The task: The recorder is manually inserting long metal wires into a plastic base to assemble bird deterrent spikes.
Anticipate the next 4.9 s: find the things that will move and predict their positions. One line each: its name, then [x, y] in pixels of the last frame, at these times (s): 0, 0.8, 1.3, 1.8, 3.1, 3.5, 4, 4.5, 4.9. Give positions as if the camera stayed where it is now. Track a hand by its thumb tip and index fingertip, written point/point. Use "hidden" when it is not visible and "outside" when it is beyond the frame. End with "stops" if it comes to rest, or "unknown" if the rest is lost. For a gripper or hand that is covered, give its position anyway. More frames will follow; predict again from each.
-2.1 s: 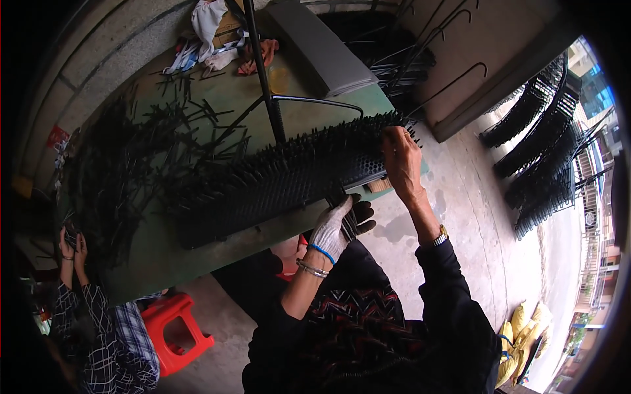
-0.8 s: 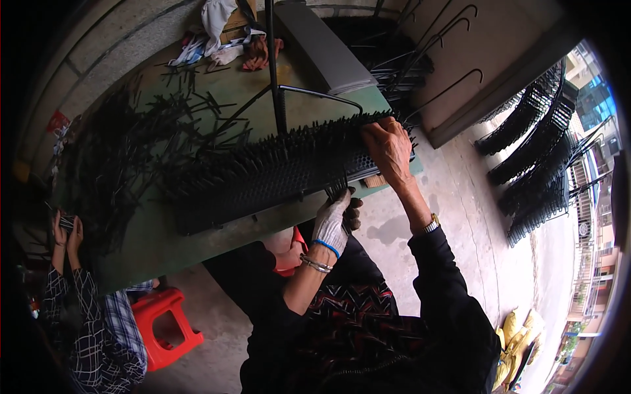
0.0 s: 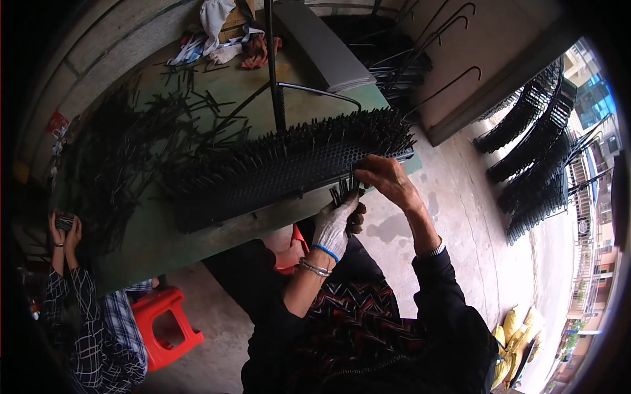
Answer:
left hand: [354, 193]/[358, 196] [355, 194]/[360, 198] [354, 194]/[360, 200] [344, 190]/[352, 193] [345, 191]/[352, 194] [347, 195]/[354, 197] [355, 198]/[360, 202] [335, 184]/[341, 186] [339, 189]/[347, 191]
right hand: [358, 174]/[358, 168] [369, 177]/[367, 176] [374, 176]/[372, 178] [402, 140]/[403, 136] [385, 139]/[386, 133] [382, 144]/[383, 135] [371, 171]/[371, 161] [408, 147]/[411, 143] [403, 150]/[405, 147]

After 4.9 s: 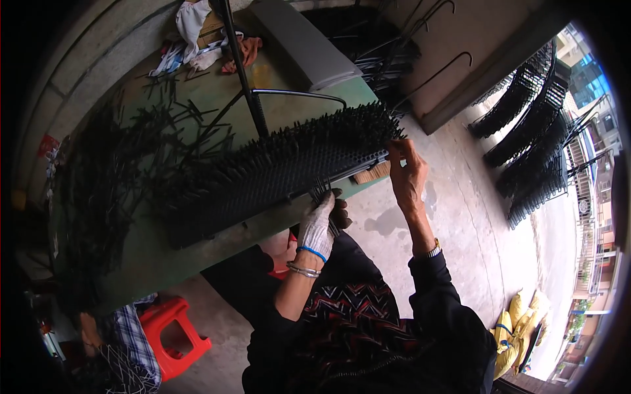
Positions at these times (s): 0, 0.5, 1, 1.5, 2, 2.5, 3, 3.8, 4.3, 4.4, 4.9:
small bunch of black sticks: [324, 201] [336, 198] [343, 207] [341, 208] [326, 194] [326, 198] [325, 198] [328, 192] stops
left hand: [329, 192]/[337, 193] [344, 198]/[352, 199] [351, 208]/[360, 206] [351, 208]/[361, 208] [330, 186]/[341, 192] [331, 189]/[342, 191] [328, 190]/[336, 190] [333, 191]/[339, 196] [334, 194]/[341, 198] [334, 193]/[341, 198] [338, 196]/[348, 201]
right hand: [392, 147]/[394, 143] [358, 176]/[359, 170] [354, 187]/[351, 191] [353, 188]/[350, 189] [375, 130]/[372, 124] [368, 129]/[368, 122] [368, 132]/[367, 124] [351, 132]/[352, 124] [350, 132]/[351, 125] [352, 132]/[353, 125] [346, 160]/[351, 146]

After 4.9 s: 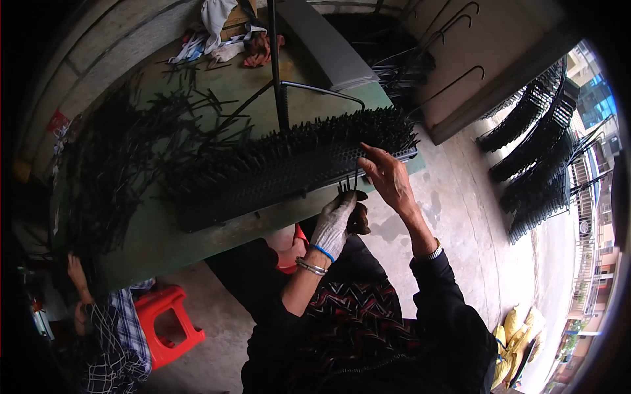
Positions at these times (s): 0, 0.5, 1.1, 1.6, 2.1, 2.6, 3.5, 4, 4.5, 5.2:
small bunch of black sticks: [347, 189] [353, 195] [356, 200] [356, 199] [341, 192] [334, 194] [346, 192] [350, 193] [355, 194] [363, 200]
left hand: [353, 193]/[362, 199] [360, 196]/[371, 203] [365, 200]/[374, 209] [364, 200]/[373, 209] [349, 188]/[360, 196] [340, 187]/[351, 190] [355, 194]/[362, 202] [356, 195]/[370, 201] [361, 197]/[375, 204] [367, 203]/[382, 211]
right hand: [363, 158]/[369, 146] [363, 184]/[357, 180] [369, 190]/[365, 187] [370, 189]/[367, 187] [402, 152]/[401, 146] [391, 146]/[391, 141] [380, 140]/[382, 137] [381, 140]/[381, 132] [382, 143]/[384, 131] [410, 148]/[411, 145]

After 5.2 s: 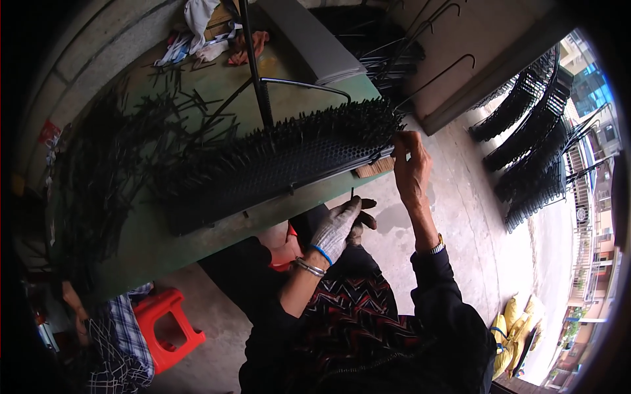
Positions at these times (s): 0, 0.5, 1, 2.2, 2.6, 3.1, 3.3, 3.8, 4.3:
left hand: [357, 198]/[372, 205] [365, 202]/[376, 203] [354, 202]/[359, 200] [170, 234]/[163, 234] [183, 233]/[173, 234] [189, 226]/[188, 229] [167, 212]/[143, 207] [130, 199]/[103, 174] [122, 200]/[108, 167]
right hand: [398, 139]/[399, 136] [377, 146]/[378, 136] [396, 146]/[399, 142] [340, 167]/[333, 174] [353, 152]/[345, 162] [384, 147]/[381, 161] [388, 146]/[384, 160] [395, 166]/[388, 159] [408, 167]/[401, 163]

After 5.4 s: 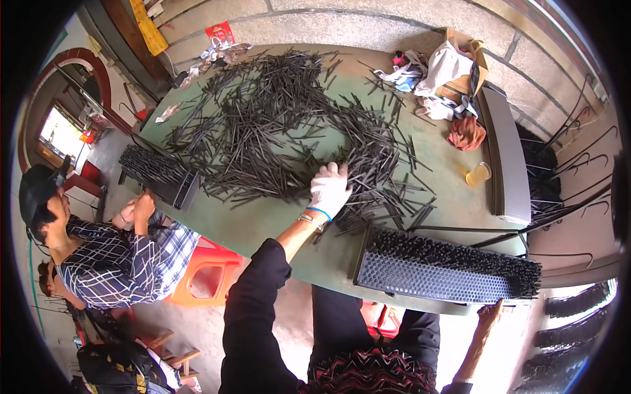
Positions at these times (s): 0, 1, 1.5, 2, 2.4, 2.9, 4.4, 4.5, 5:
thick bundle of black sticks: hidden hidden [338, 141] [357, 179] [352, 181] [347, 174] [306, 185] [301, 187] [302, 196]
left hand: [348, 189]/[341, 166] [346, 196]/[340, 168] [343, 150]/[336, 146] [350, 160]/[361, 159] [338, 154]/[352, 155] [320, 144]/[331, 148] [296, 158]/[302, 162] [285, 156]/[290, 160] [309, 179]/[309, 178]
right hand: [500, 297]/[491, 297] [500, 298]/[489, 301] [471, 310]/[459, 315] [364, 184]/[367, 161] [366, 177]/[363, 169] [352, 192]/[364, 176] [342, 219]/[340, 211] [325, 254]/[315, 247] [326, 198]/[337, 170]

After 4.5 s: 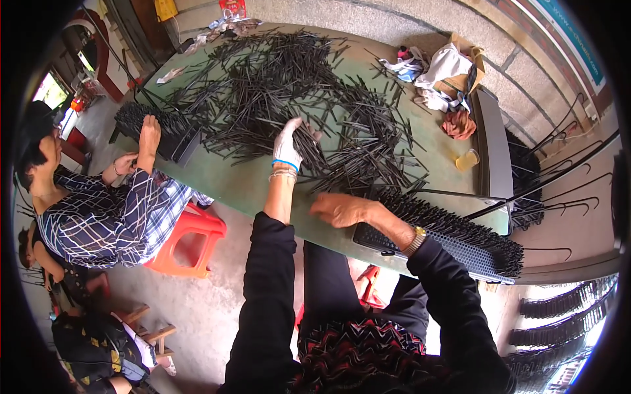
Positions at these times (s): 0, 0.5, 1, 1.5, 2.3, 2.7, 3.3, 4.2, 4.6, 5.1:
thick bundle of black sticks: [308, 149] [310, 155] [337, 171] [339, 167] [334, 174] [330, 160] [335, 178] [336, 189] [290, 232] [300, 240]
left hand: [297, 117]/[300, 122] [319, 140]/[318, 140] [347, 175]/[330, 163] [344, 178]/[336, 168] [341, 168]/[343, 171] [346, 166]/[336, 155] [340, 179]/[328, 165] [330, 174]/[342, 171] [285, 215]/[290, 215] [297, 223]/[303, 226]
right hand: [326, 215]/[316, 208] [332, 160]/[343, 138] [325, 164]/[338, 155] [329, 165]/[341, 153] [371, 109]/[369, 115] [342, 135]/[342, 138] [330, 166]/[326, 163] [363, 178]/[358, 167] [319, 205]/[320, 196] [322, 194]/[329, 185]

